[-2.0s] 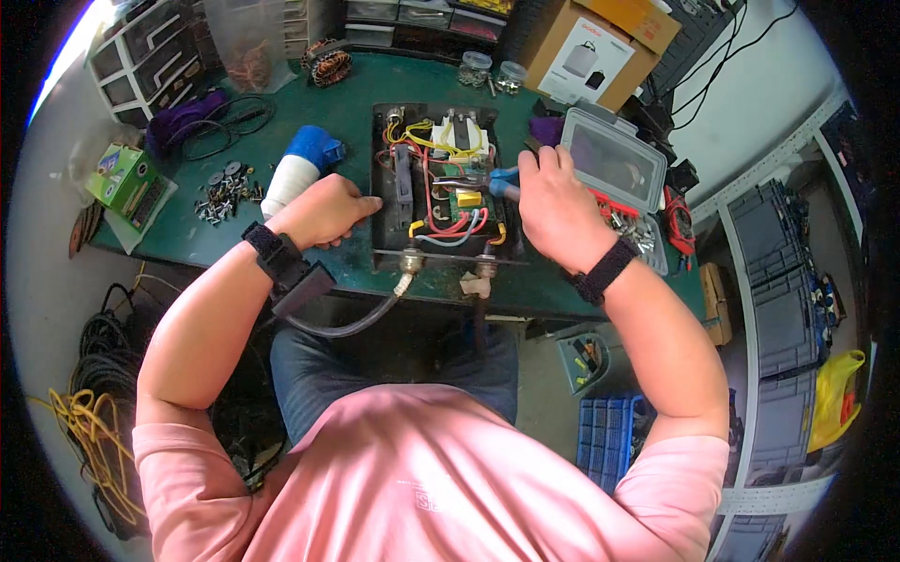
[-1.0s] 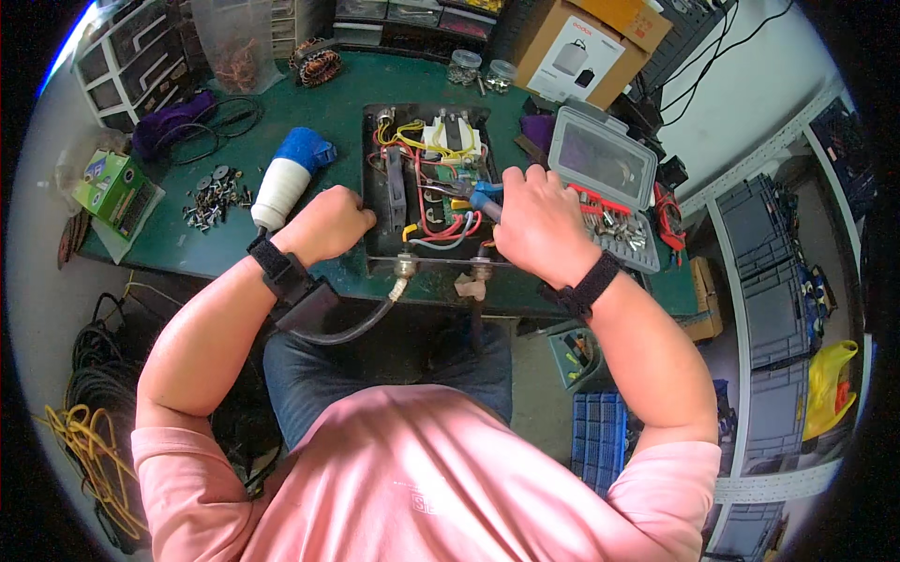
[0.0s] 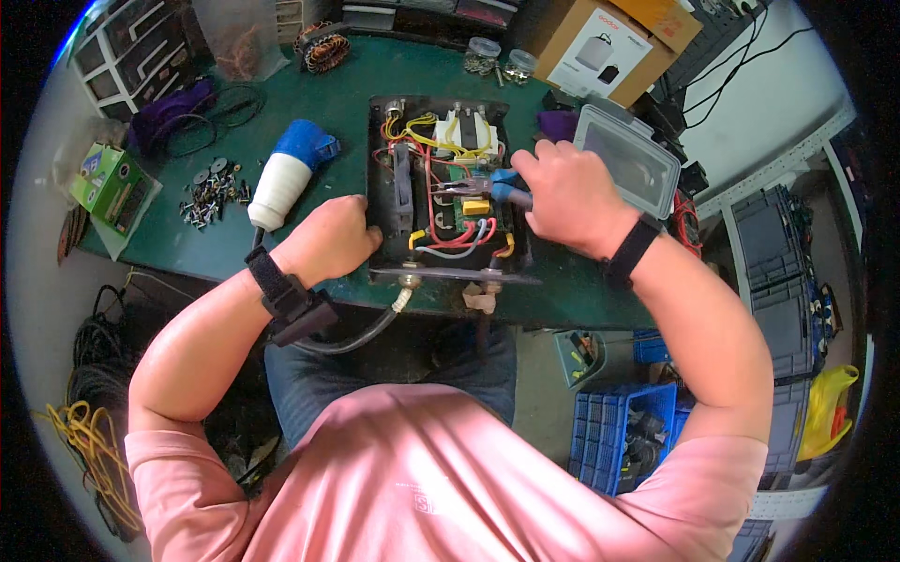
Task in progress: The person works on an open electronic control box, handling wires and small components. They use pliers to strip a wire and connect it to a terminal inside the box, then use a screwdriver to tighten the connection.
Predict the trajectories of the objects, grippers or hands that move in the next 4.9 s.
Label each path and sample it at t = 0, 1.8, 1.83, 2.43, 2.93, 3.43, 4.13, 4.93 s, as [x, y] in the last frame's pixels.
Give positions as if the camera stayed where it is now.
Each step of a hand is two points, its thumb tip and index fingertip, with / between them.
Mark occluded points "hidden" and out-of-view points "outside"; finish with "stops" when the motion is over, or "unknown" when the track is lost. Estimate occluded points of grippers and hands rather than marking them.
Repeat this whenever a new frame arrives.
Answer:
blue-handled needle-nose pliers: [488, 187] [607, 292] [598, 297] [570, 291] [573, 287] [574, 287] [575, 287] [591, 286]
left hand: [372, 233]/[355, 224] [429, 187]/[431, 170] [428, 188]/[428, 171] [424, 185]/[416, 175] [427, 184]/[424, 173] [419, 203]/[419, 193] [420, 206]/[421, 199] [480, 229]/[484, 207]
right hand: [532, 189]/[533, 173] [619, 312]/[628, 286] [610, 319]/[619, 295] [584, 314]/[599, 294] [579, 308]/[596, 292] [577, 310]/[595, 293] [578, 310]/[597, 293] [589, 311]/[610, 289]

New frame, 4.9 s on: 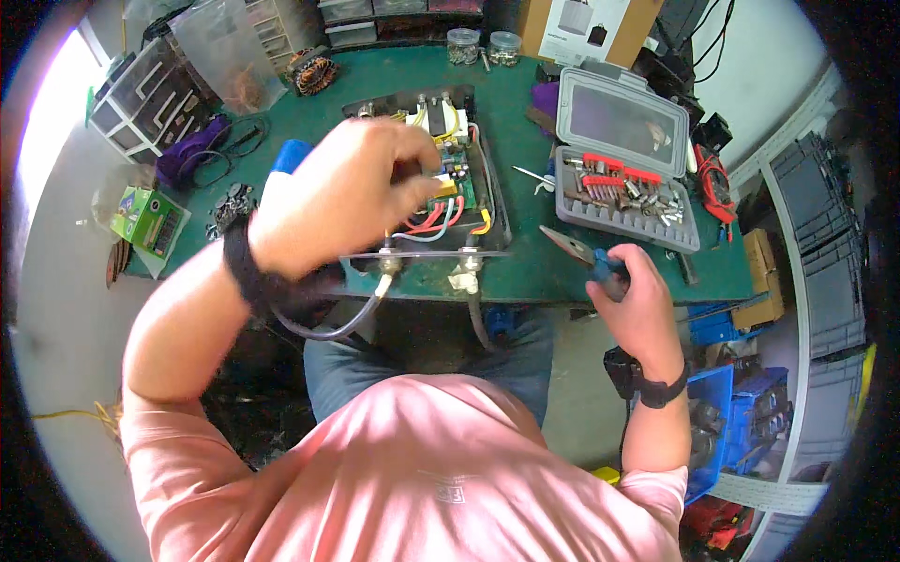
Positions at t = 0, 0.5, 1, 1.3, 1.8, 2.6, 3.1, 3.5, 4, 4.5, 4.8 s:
blue-handled needle-nose pliers: [592, 257] [517, 223] [474, 212] [469, 204] [461, 200] [449, 196] stops
left hand: [430, 208]/[433, 187] [544, 257]/[561, 260] [501, 240]/[515, 252] [493, 249]/[513, 239] [475, 244]/[500, 236] [500, 279]/[510, 255] [497, 295]/[500, 260] [498, 295]/[492, 249] [316, 240]/[319, 234] [367, 228]/[358, 224] [365, 229]/[359, 221]
right hand: [594, 286]/[614, 258] [544, 273]/[556, 214] [507, 285]/[520, 199] [507, 267]/[516, 186] [493, 264]/[498, 178] [499, 261]/[489, 178] [489, 259]/[489, 183] [494, 252]/[490, 189] [509, 254]/[489, 188] [521, 233]/[481, 179] [521, 228]/[481, 181]

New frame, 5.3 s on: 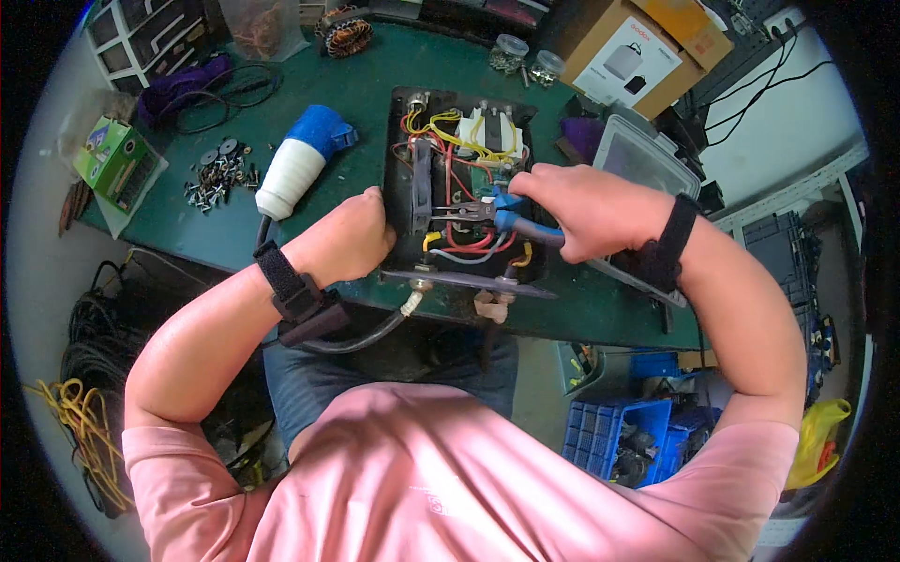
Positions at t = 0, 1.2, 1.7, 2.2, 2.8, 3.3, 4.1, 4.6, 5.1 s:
blue-handled needle-nose pliers: [495, 212] [494, 210] [527, 186] [529, 234] [590, 272] [573, 288] [578, 300] [581, 308] [563, 315]
small metal fastener: hidden hidden hidden hidden [476, 274] [481, 293] [492, 308] [499, 317] [490, 328]
left hand: [382, 231]/[372, 209] [373, 231]/[366, 205] [380, 185]/[367, 162] [498, 234]/[505, 241] [471, 288]/[470, 290] [476, 305]/[474, 298] [490, 324]/[489, 326] [489, 338]/[496, 334] [482, 347]/[483, 347]
right hand: [562, 239]/[520, 196] [562, 221]/[533, 187] [583, 240]/[551, 182] [561, 305]/[550, 228] [643, 306]/[632, 246] [646, 307]/[620, 258] [640, 324]/[615, 268] [643, 330]/[618, 273] [619, 344]/[595, 284]

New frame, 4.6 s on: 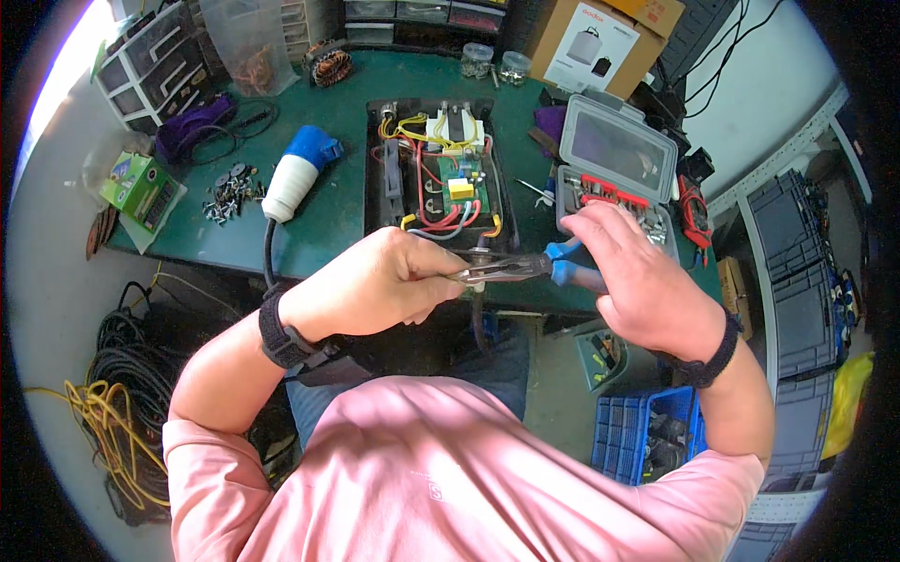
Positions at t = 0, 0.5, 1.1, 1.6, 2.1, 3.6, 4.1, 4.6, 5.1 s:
blue-handled needle-nose pliers: [546, 263] [534, 275] [531, 278] [531, 275] [524, 274] [463, 171] [436, 174] [449, 174] [458, 176]
left hand: [454, 292]/[464, 292] [448, 300]/[452, 304] [447, 302]/[445, 306] [450, 300]/[443, 306] [439, 289]/[445, 282] [391, 221]/[369, 227] [382, 230]/[377, 239] [384, 219]/[382, 228] [388, 226]/[382, 230]
right hand: [616, 280]/[573, 222] [598, 299]/[559, 240] [592, 290]/[567, 233] [594, 285]/[567, 231] [574, 293]/[561, 252] [515, 162]/[521, 158] [474, 172]/[495, 165] [492, 171]/[503, 165] [493, 161]/[496, 156]

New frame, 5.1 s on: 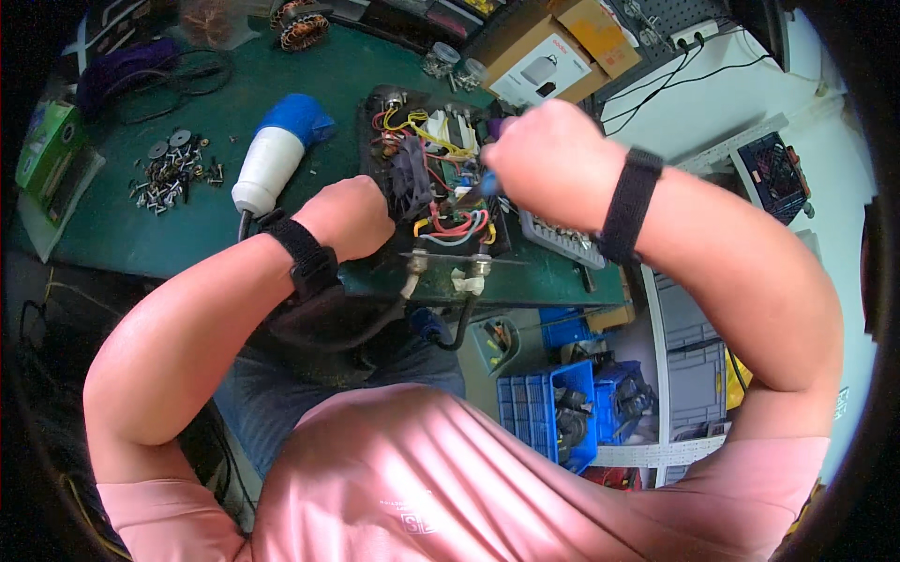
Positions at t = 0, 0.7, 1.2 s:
blue-handled needle-nose pliers: [482, 187] [585, 209] [536, 278]
left hand: [370, 225]/[358, 230] [406, 183]/[392, 167] [427, 201]/[418, 182]
right hand: [524, 180]/[524, 175] [612, 242]/[614, 212] [538, 300]/[558, 281]

